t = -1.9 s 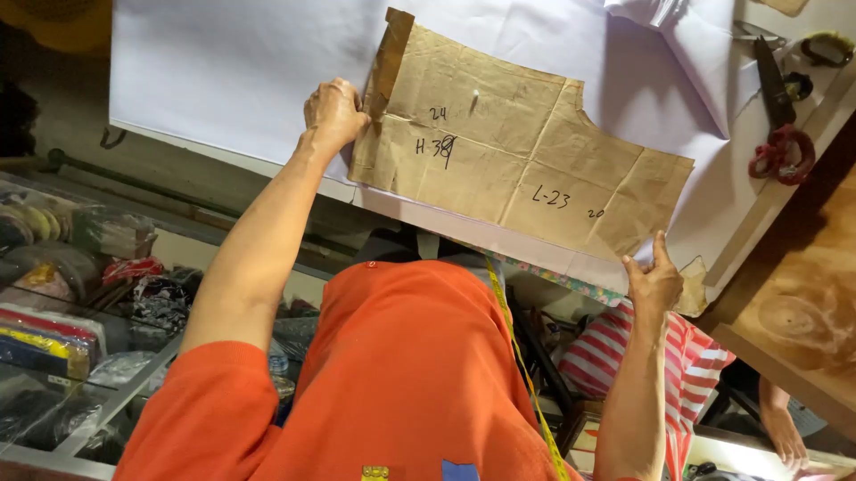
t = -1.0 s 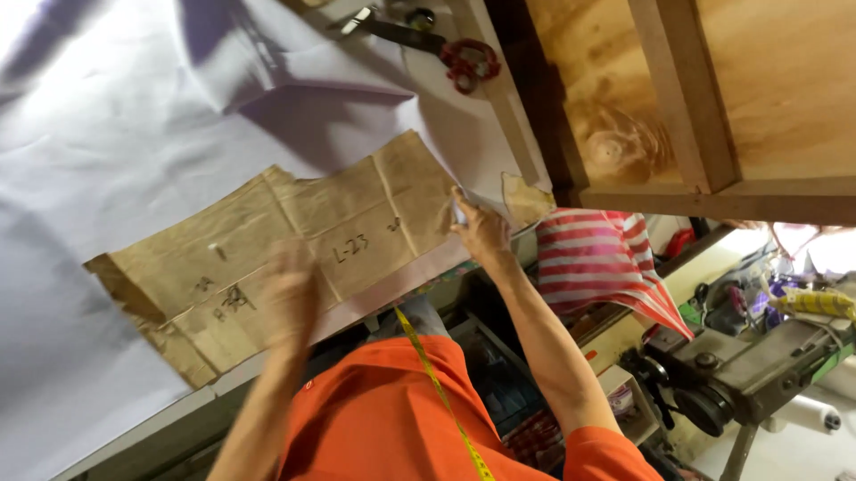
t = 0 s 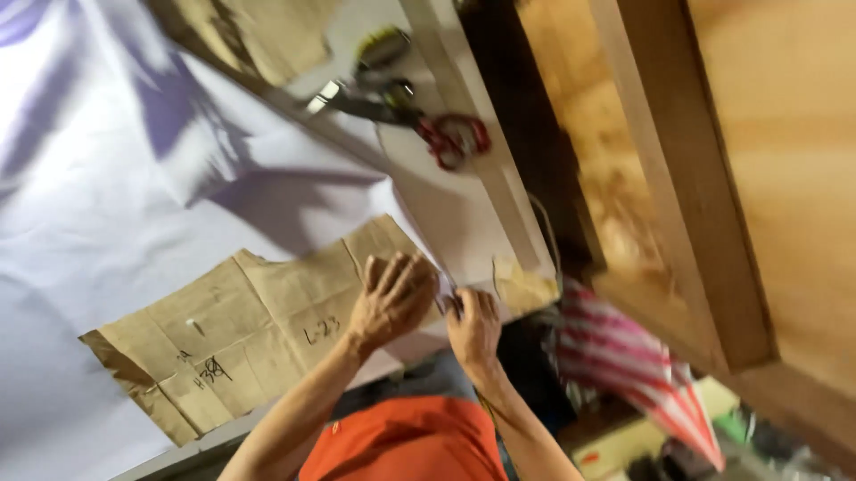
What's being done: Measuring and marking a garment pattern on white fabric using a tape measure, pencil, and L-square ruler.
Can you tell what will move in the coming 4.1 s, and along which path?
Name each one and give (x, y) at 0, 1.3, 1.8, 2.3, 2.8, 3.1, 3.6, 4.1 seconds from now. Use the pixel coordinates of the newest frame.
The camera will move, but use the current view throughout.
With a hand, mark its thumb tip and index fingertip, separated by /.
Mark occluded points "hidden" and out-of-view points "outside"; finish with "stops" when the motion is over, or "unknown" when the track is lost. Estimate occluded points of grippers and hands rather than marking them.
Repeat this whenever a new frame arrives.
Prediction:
round yellowish pattern weight: hidden outside outside outside (258, 259) (374, 315) (394, 322) (412, 319)
left hand: (429, 301)/(436, 282) (382, 292)/(389, 271) unknown
right hand: (446, 299)/(456, 295) (85, 174)/(63, 152) outside outside (291, 272)/(299, 223) (386, 328)/(399, 285) (400, 332)/(405, 296) (408, 338)/(413, 296)

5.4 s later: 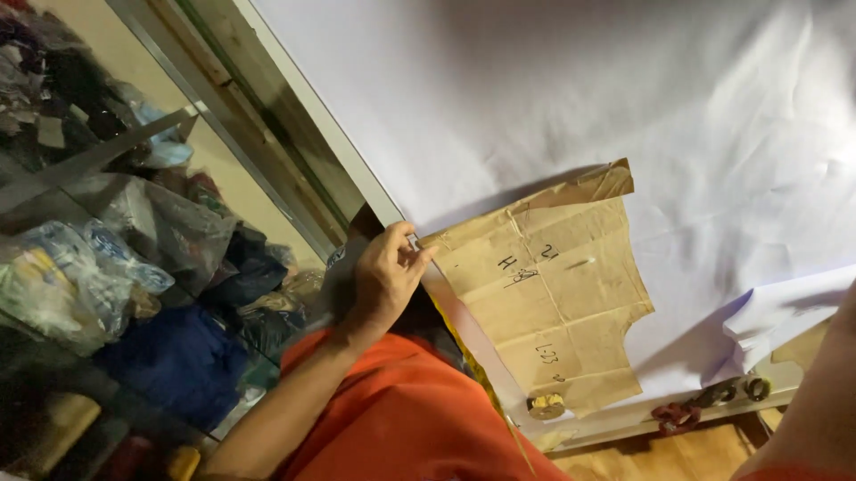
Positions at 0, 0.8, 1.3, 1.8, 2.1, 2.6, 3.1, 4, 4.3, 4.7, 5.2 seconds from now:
black metal pattern weight: hidden hidden (557, 298) (499, 276) (487, 260) stops
yellow tape measure: (481, 377) (481, 377) (481, 377) (481, 377) (481, 377) (481, 377) (481, 377) (481, 377) (481, 377) (481, 377) (407, 404)
left hand: (435, 249)/(413, 235) (404, 205)/(400, 220) (469, 239)/(446, 221) (457, 218)/(443, 211) (458, 215)/(445, 210) (452, 215)/(441, 211) (430, 220)/(421, 217) (417, 232)/(393, 218) (416, 227)/(387, 217) (431, 257)/(442, 255) (429, 236)/(444, 238)

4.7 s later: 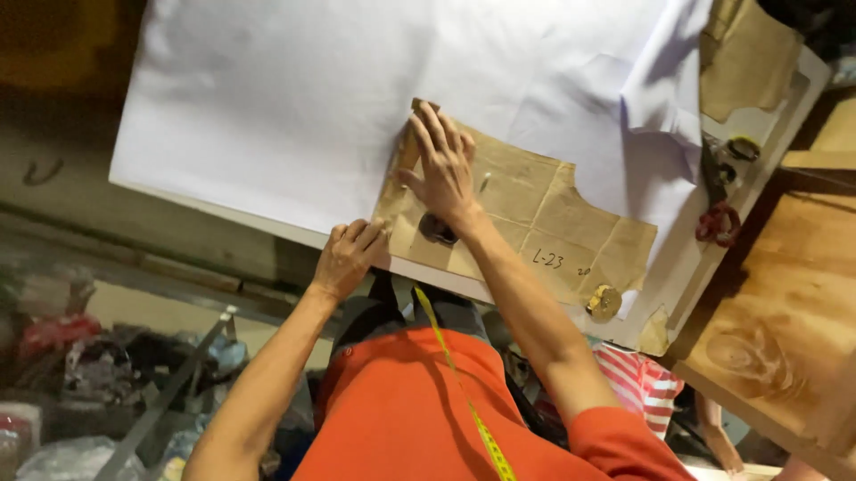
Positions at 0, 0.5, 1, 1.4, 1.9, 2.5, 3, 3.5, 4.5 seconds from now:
yellow tape measure: (457, 378) (491, 373) (647, 372) (687, 377) (688, 324) (678, 299) (612, 276) (595, 255) (600, 252)
left hand: (382, 241)/(387, 234) (381, 236)/(390, 229) (499, 297)/(505, 289) (587, 352)/(576, 346) (564, 280)/(557, 277) (587, 280)/(582, 275) (552, 225)/(551, 222) (560, 180)/(559, 185) (555, 175)/(554, 175)
right hand: (405, 179)/(416, 125) (462, 351)/(463, 348) (591, 372)/(584, 356) (645, 396)/(645, 383) (630, 335)/(628, 338) (568, 303)/(600, 266) (555, 284)/(543, 286) (529, 307)/(520, 310) (530, 306)/(526, 325)

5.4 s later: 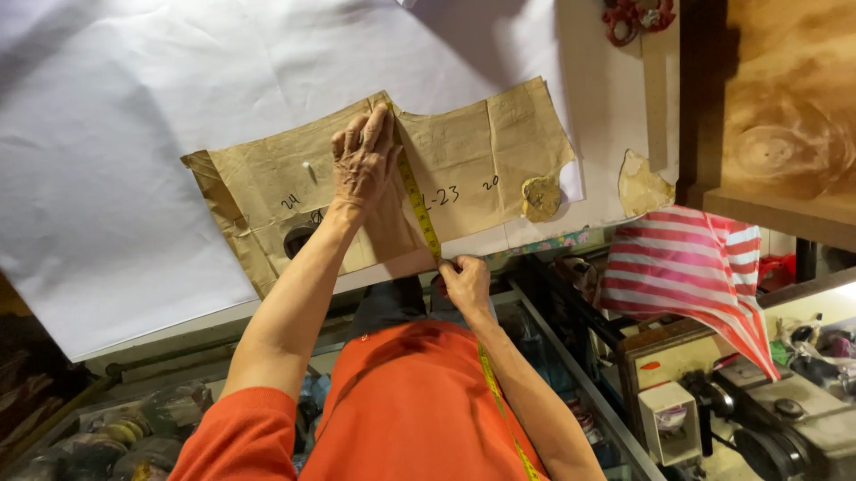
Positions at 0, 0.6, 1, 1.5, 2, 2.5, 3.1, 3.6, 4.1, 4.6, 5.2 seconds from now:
right hand: (443, 266)/(448, 278) (445, 264)/(457, 282) (444, 267)/(441, 275) (443, 267)/(441, 274) (445, 267)/(443, 275) (444, 266)/(457, 280) (444, 265)/(453, 280) (445, 266)/(454, 283) (420, 146)/(429, 147) (387, 77)/(401, 94) (388, 76)/(401, 94)

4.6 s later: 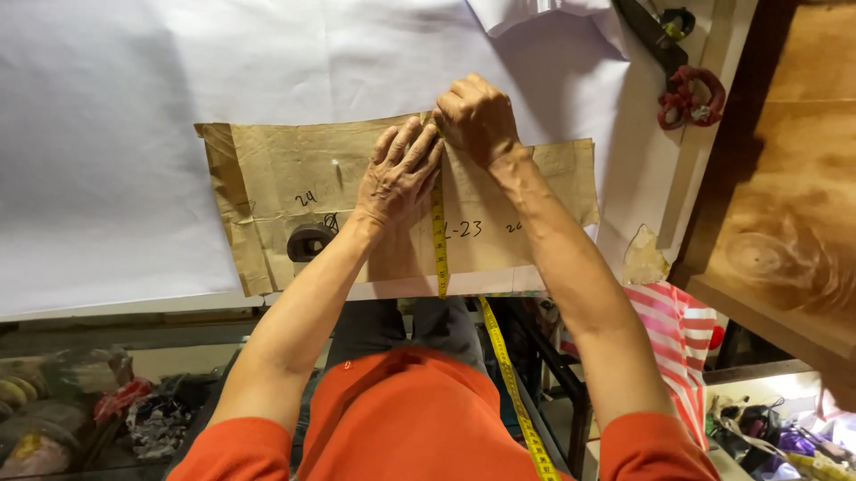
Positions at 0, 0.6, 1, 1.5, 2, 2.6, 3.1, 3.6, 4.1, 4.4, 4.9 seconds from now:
yellow tape measure: (439, 224) (438, 226) (442, 230) (442, 227) (443, 225) (440, 233) (421, 262) (354, 360) (290, 302) (298, 256) (281, 237)
left hand: (435, 163)/(445, 139) (434, 162)/(444, 139) (438, 161)/(448, 139) (436, 171)/(448, 150) (428, 177)/(435, 146) (293, 295)/(286, 269) (210, 313)/(223, 318) (327, 330)/(332, 332) (227, 266)/(230, 270) (212, 170)/(205, 169) (209, 133)/(218, 125)
right hand: (446, 100)/(456, 121) (445, 97)/(454, 120) (485, 243)/(487, 250) (441, 296)/(451, 299) (450, 301)/(458, 299) (457, 288)/(459, 278) (443, 295)/(445, 288) (377, 384)/(373, 382) (367, 339)/(368, 345) (333, 313)/(333, 319) (305, 309)/(304, 312)

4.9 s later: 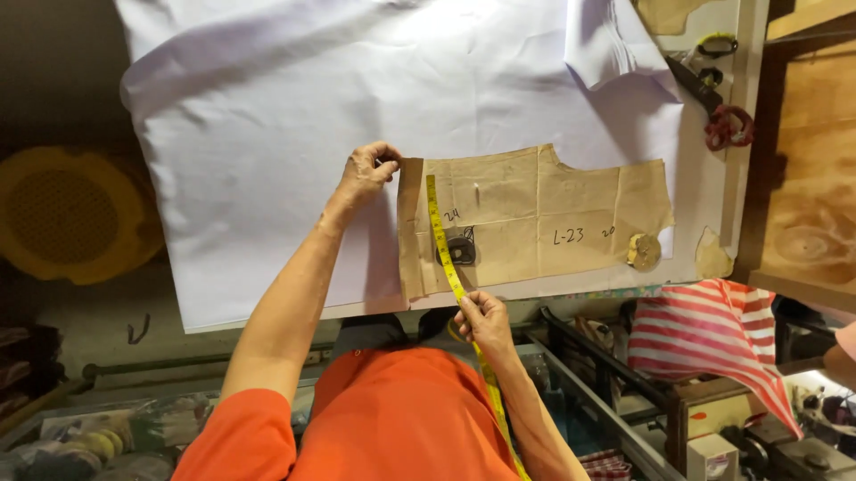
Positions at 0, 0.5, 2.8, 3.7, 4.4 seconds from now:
yellow tape measure: (440, 243) (433, 248) (664, 419) (667, 425) (619, 268)
left hand: (396, 166)/(403, 160) (413, 179)/(398, 180) outside (669, 433)/(657, 433) (579, 215)/(591, 202)
right hand: (463, 300)/(459, 304) (454, 300)/(449, 305) (765, 425)/(798, 419) (651, 422)/(664, 419) (658, 328)/(657, 330)

